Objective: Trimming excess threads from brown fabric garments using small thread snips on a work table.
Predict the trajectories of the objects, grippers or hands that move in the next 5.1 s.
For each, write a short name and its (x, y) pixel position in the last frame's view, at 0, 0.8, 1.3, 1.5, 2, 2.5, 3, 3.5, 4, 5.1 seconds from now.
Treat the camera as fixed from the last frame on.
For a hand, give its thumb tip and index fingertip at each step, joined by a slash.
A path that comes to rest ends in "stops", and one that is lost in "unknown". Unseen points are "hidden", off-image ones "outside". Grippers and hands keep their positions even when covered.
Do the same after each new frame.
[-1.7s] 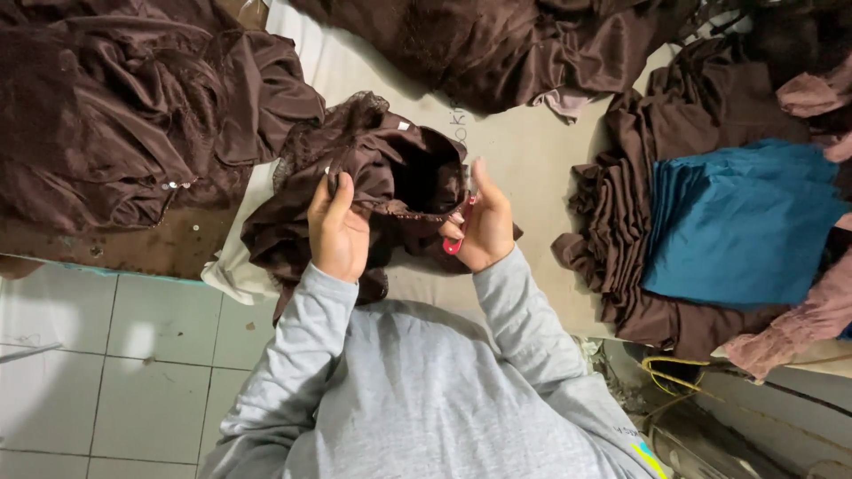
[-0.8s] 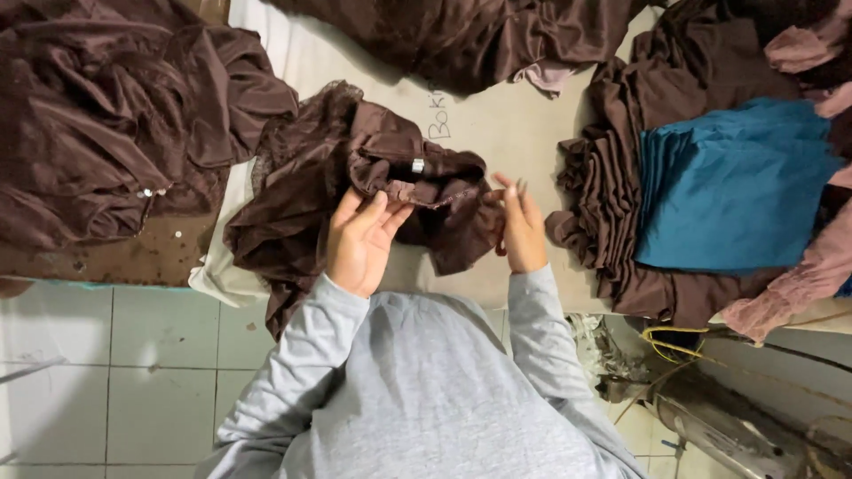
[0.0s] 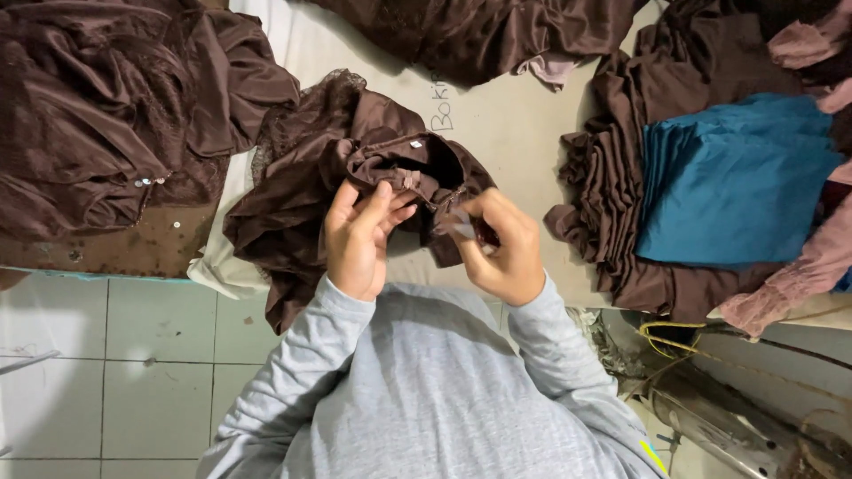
red-handled thread snips: (467, 228) (460, 235) (455, 230) (453, 228) (453, 229) (452, 224) (485, 208) (480, 211) (463, 216) (416, 183)
left hand: (387, 185)/(381, 166) (395, 194)/(398, 181) (402, 201)/(404, 206) (403, 201)/(402, 210) (403, 204)/(402, 213) (404, 202)/(404, 208) (406, 204)/(416, 201) (414, 209)/(425, 214) (420, 203)/(431, 201) (365, 212)/(382, 192)
right hand: (453, 223)/(449, 216) (451, 235)/(453, 218) (446, 234)/(455, 213) (442, 232)/(452, 213) (448, 234)/(452, 212) (444, 228)/(453, 212) (466, 215)/(469, 183) (448, 199)/(449, 185) (467, 221)/(469, 181) (400, 207)/(387, 178)

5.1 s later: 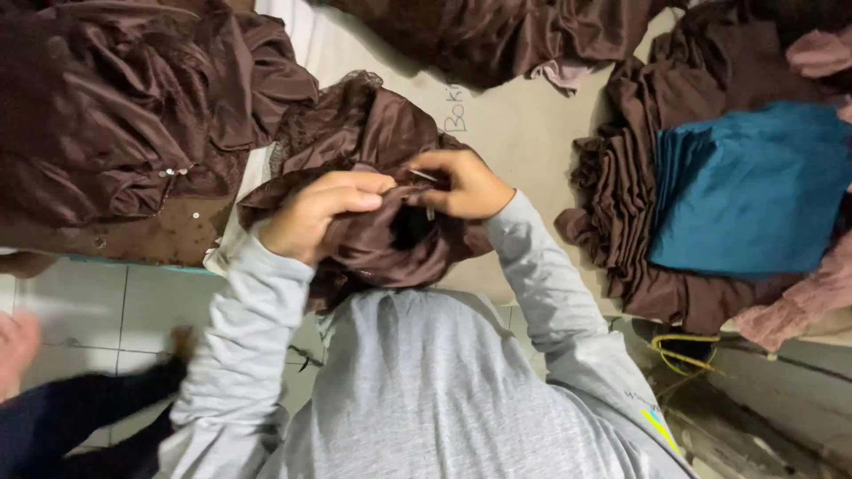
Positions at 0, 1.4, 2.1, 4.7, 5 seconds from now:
brown satin garment with lace: (373, 166) (383, 185) (383, 178) (482, 55) (462, 84)
red-handled thread snips: (429, 177) (501, 198) (504, 208) hidden hidden
left hand: (378, 200)/(395, 183) (389, 194)/(386, 196) (365, 197)/(378, 159) (299, 73)/(308, 70) (334, 76)/(357, 90)
right hand: (412, 200)/(400, 172) (498, 171)/(489, 183) (507, 175)/(492, 182) outside (431, 165)/(441, 138)

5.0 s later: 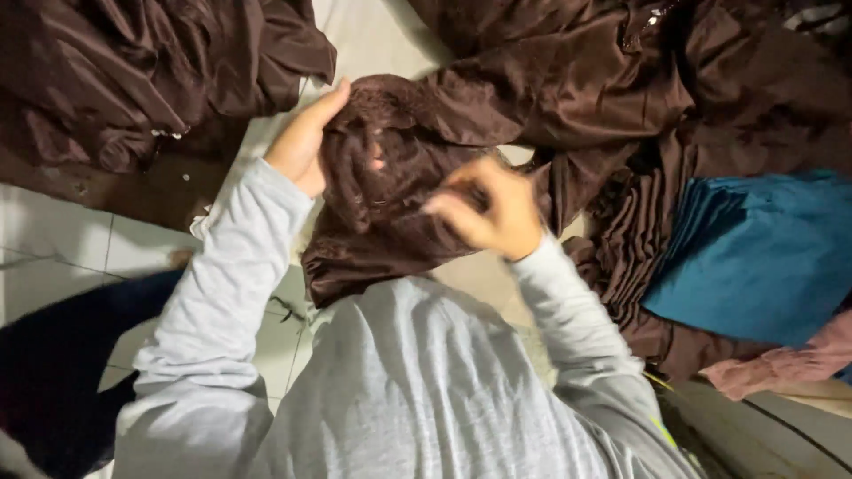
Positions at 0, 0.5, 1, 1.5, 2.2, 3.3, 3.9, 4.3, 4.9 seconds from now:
brown satin garment with lace: (493, 120) (500, 146) (498, 168) (499, 171) (519, 193) (532, 202) (470, 200) (457, 198) (444, 211)
red-handled thread snips: hidden hidden (433, 279) (449, 286) (570, 328) hidden (624, 140) (574, 124) hidden
left hand: (351, 88)/(376, 103) (419, 197)/(374, 123) (390, 186)/(397, 192) (381, 188)/(400, 185) (403, 215)/(404, 204) (382, 211)/(373, 205) (319, 220)/(314, 209) (309, 183)/(304, 177) (363, 192)/(360, 178)
right hand: (441, 206)/(458, 177) (454, 185)/(447, 205) (443, 212)/(433, 225) (459, 227)/(448, 236) (597, 289)/(600, 283) (544, 146)/(549, 144) (599, 130)/(593, 145) (562, 109)/(574, 109) (556, 145)/(562, 135)

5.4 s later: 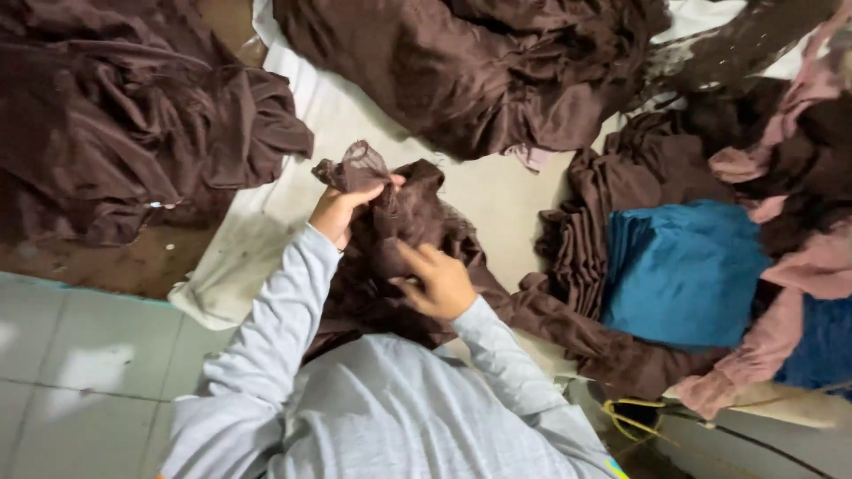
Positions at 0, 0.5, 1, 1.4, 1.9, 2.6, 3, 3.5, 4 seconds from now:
brown satin garment with lace: (406, 239) (389, 256) (403, 264) (320, 243) (299, 254) (301, 252) (300, 249) (263, 262) (283, 261)
red-handled thread snips: hidden (461, 227) (395, 245) (318, 266) (343, 255) hidden hidden hidden hidden
left hand: (395, 182)/(393, 173) (338, 187)/(337, 183) (313, 214)/(322, 193) (232, 148)/(258, 156) (149, 108)/(252, 130) (254, 205)/(268, 186) (245, 196)/(249, 189) (231, 202)/(234, 199) (244, 202)/(247, 196)
right hand: (402, 277)/(398, 246) (483, 239)/(469, 219) (331, 193)/(320, 176) (331, 205)/(324, 223) (358, 216)/(369, 205) (287, 155)/(294, 160) (354, 180)/(343, 147) (242, 215)/(246, 173) (281, 200)/(269, 181)

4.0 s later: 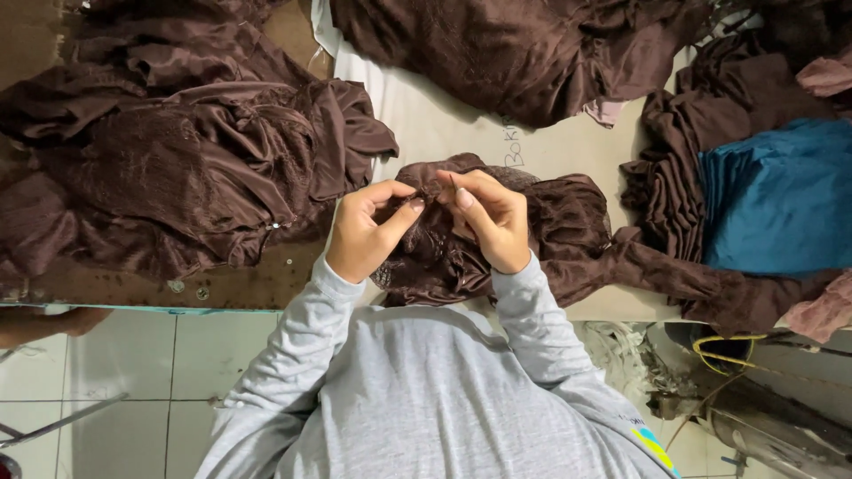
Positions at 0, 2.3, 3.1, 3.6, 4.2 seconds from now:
brown satin garment with lace: (466, 246) (561, 133) (528, 190) (548, 171) (525, 173)
red-handled thread snips: hidden hidden (598, 204) (587, 217) (576, 231)
left hand: (422, 201)/(418, 196) (341, 206)/(301, 170) (401, 248)/(406, 232) (472, 219)/(489, 206) (430, 196)/(433, 191)

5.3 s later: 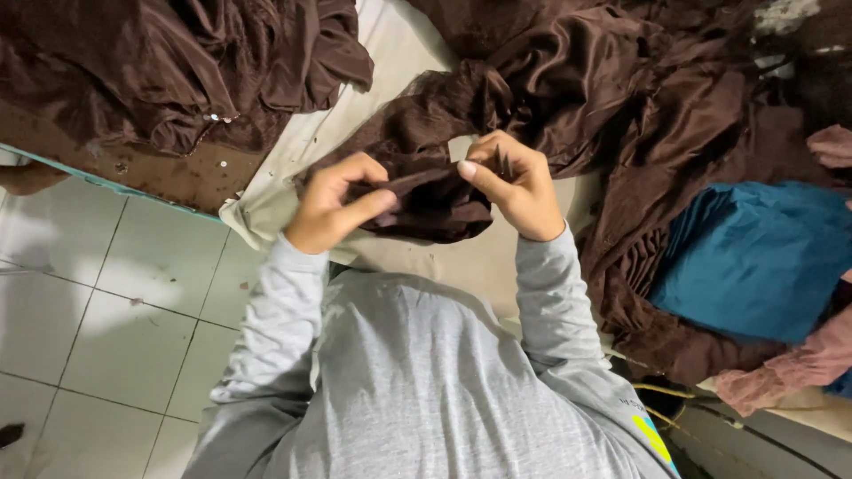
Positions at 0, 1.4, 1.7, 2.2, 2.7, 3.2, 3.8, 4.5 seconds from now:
brown satin garment with lace: (479, 113) (522, 113) (522, 116) (528, 116) (504, 129) (501, 144) (511, 147) (516, 117)
red-handled thread snips: (503, 165) (488, 195) (491, 197) (491, 194) (542, 172) (686, 138) (665, 187) (504, 169)
left hand: (399, 195)/(395, 186) (458, 187)/(465, 171) (463, 180)/(471, 168) (471, 180)/(483, 176) (426, 179)/(424, 167) (342, 184)/(327, 179) (280, 162)/(257, 159) (427, 196)/(407, 186)
right hand: (459, 170)/(467, 175) (492, 197)/(495, 183) (490, 200)/(500, 181) (502, 194)/(503, 181) (498, 165)/(505, 160) (648, 126)/(654, 148) (615, 186)/(616, 192) (462, 190)/(477, 134)

